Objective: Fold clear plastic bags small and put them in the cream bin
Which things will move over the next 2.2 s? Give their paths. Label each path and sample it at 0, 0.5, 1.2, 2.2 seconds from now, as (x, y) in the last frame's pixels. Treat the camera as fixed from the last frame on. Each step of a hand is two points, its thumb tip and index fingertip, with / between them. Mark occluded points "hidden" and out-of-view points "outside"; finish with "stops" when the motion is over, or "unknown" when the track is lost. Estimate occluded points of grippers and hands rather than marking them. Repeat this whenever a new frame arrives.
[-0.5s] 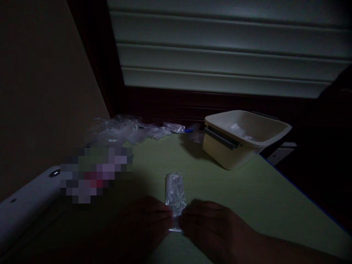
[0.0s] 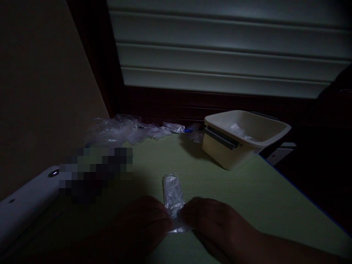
clear plastic bag: (174, 203) (174, 200) (176, 204) (169, 208)
right hand: (193, 225)/(178, 229) (190, 220)/(181, 221) (189, 217)/(185, 222) (186, 233)/(171, 225)

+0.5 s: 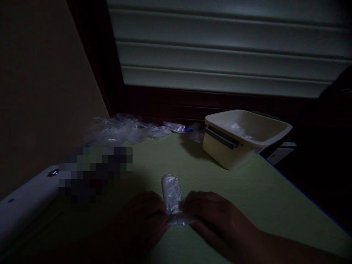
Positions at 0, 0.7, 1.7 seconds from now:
clear plastic bag: (174, 200) (176, 204) (169, 208)
right hand: (190, 221)/(181, 221) (189, 218)/(185, 222) (186, 233)/(171, 225)

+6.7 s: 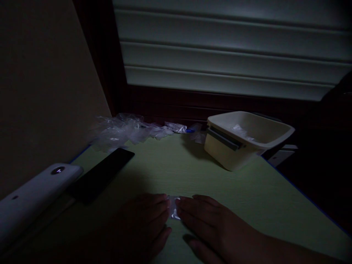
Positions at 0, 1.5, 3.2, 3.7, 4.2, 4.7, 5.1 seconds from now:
clear plastic bag: (174, 208) (172, 207) (187, 240) (185, 227) (196, 209) (255, 119) (241, 119)
left hand: (169, 219)/(180, 211) (143, 178)/(140, 167) unknown
right hand: (188, 241)/(171, 218) (190, 239)/(172, 218) (194, 235)/(193, 238) (193, 235)/(192, 230) (203, 207)/(201, 216) (264, 118)/(255, 123) (241, 119)/(242, 119)

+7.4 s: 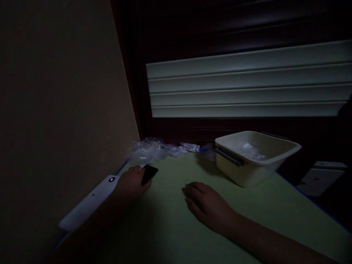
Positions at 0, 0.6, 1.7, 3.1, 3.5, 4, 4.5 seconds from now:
left hand: (149, 180)/(146, 173) (150, 181)/(145, 177) (151, 185)/(149, 174) (179, 206)/(178, 193) stops
right hand: (191, 200)/(183, 192) (191, 201)/(184, 196) (191, 201)/(184, 197) (185, 191)/(181, 188) (167, 167)/(166, 162) (163, 162)/(163, 157) (164, 158)/(165, 153)

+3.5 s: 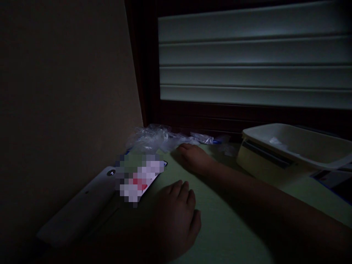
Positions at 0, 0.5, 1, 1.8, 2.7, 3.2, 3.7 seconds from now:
clear plastic bag: (172, 144) (167, 145) (174, 141) (216, 201) (221, 222) (222, 226) (217, 186)
left hand: (199, 212)/(194, 194) (199, 212)/(194, 193) (199, 212)/(195, 194) (199, 213)/(199, 202) unknown
right hand: (178, 160)/(176, 153) (171, 153)/(170, 148) (173, 148)/(173, 142) (217, 183)/(219, 198) (219, 224)/(213, 229) (219, 217)/(218, 226) (239, 184)/(236, 196)

